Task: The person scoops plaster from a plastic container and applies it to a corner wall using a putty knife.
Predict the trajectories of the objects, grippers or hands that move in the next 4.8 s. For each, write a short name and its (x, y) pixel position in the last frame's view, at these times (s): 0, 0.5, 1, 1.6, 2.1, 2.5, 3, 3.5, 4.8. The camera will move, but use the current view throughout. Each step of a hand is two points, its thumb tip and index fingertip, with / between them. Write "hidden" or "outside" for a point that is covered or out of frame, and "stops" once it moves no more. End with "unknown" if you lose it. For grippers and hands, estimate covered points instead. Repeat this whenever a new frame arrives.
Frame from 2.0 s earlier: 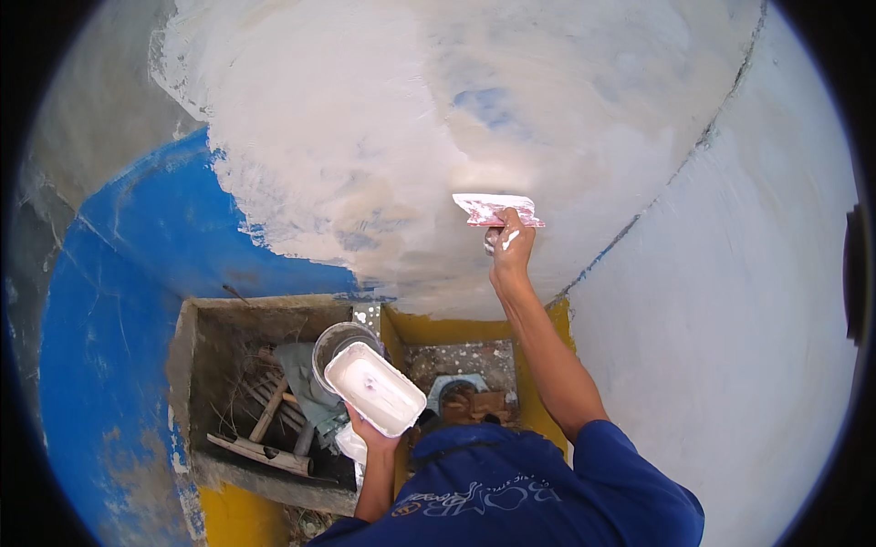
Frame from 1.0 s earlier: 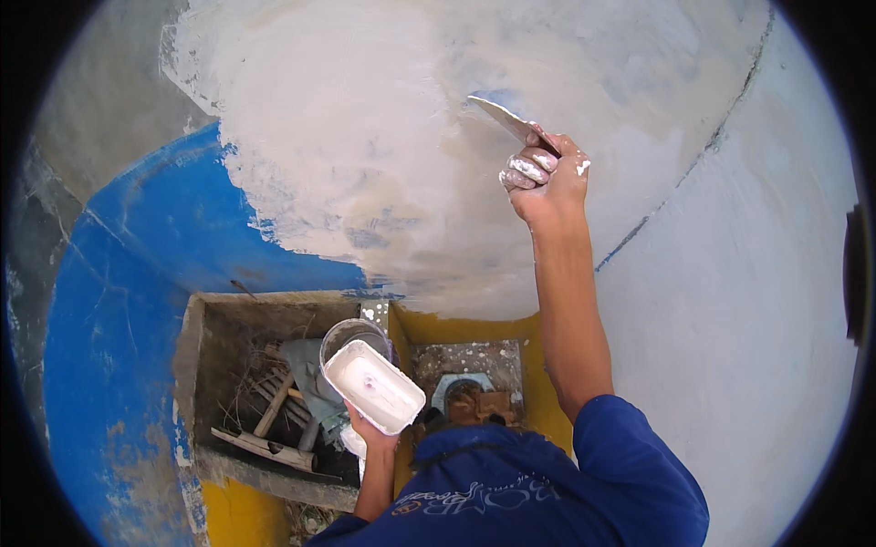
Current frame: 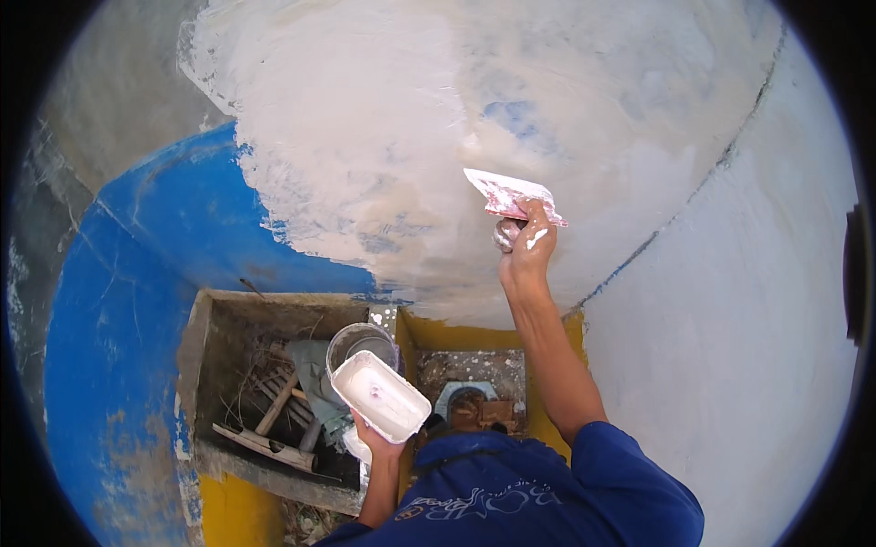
red plaster-covered putty knife: (515, 196) (534, 105) (497, 193) (514, 337) (494, 361) (484, 359) (458, 363) (495, 353) (490, 163)
white rectangular plaster container: (381, 397) (384, 394) (394, 385) (474, 360) (483, 359) (475, 359) (455, 361) (442, 343) (414, 352)
left hand: (350, 407)/(370, 383) (353, 404)/(372, 380) (364, 390)/(385, 366) (431, 364)/(457, 336) (447, 365)/(472, 337) (435, 365)/(459, 338) (415, 365)/(441, 339) (407, 350)/(433, 328) (379, 350)/(406, 330)
right hand: (526, 196)/(520, 206) (541, 116)/(537, 135) (522, 223)/(513, 232) (522, 341)/(526, 341) (512, 367)/(513, 360) (494, 366)/(495, 359) (473, 377)/(477, 365) (489, 344)/(486, 345) (492, 195)/(501, 169)

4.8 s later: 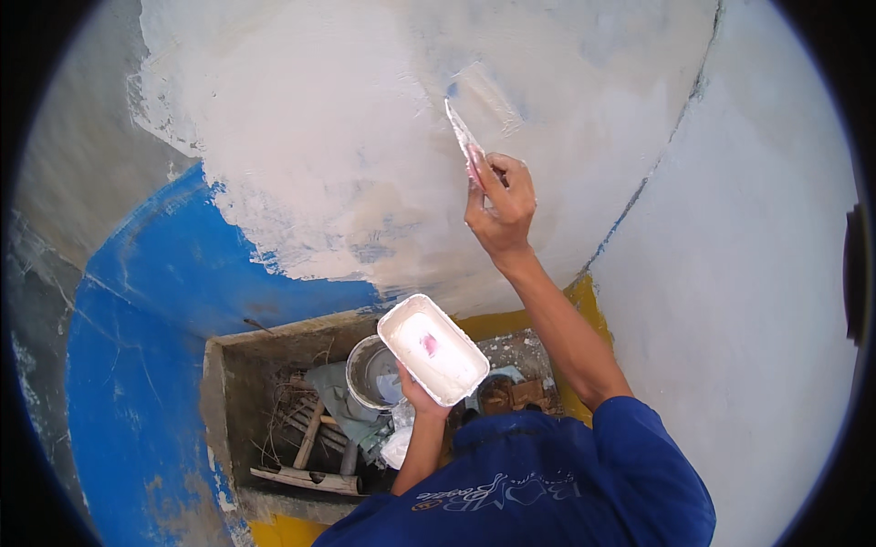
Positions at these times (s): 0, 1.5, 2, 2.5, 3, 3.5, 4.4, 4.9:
red plaster-covered putty knife: (467, 142) (562, 126) (484, 117) (570, 146) (559, 143) (589, 153) (607, 139) (518, 114)
white rectangular plaster container: (433, 350) (424, 365) (421, 365) (418, 365) stops
left hand: (398, 356)/(420, 330) (391, 376)/(413, 349) (389, 376)/(411, 349) unknown
right hand: (476, 174)/(479, 145) (536, 141)/(553, 116) (461, 153)/(466, 114) (544, 155)/(558, 140) (524, 161)/(542, 137) (569, 160)/(579, 151) (587, 146)/(600, 137) (475, 141)/(486, 110)

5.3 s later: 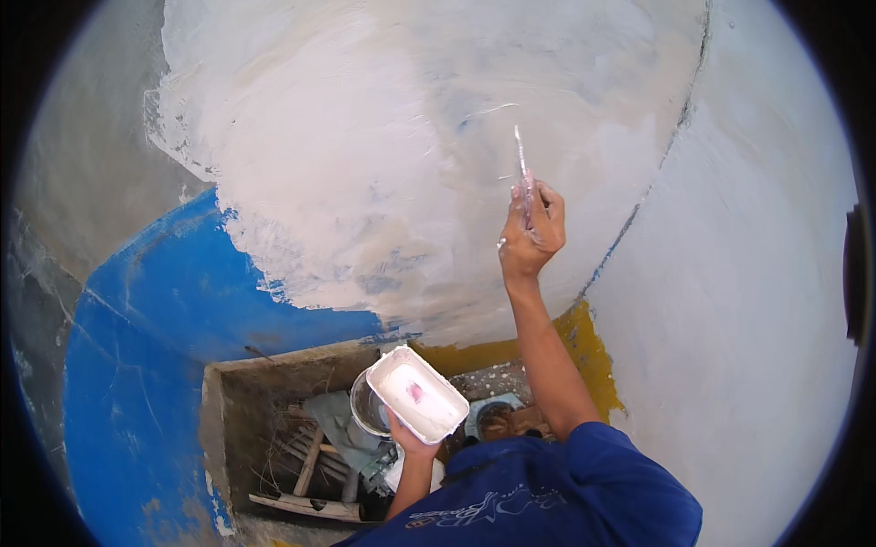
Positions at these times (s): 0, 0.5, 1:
red plaster-covered putty knife: (524, 175) (421, 163) (473, 173)
right hand: (508, 194)/(519, 175) (428, 189)/(427, 162) (473, 198)/(477, 174)

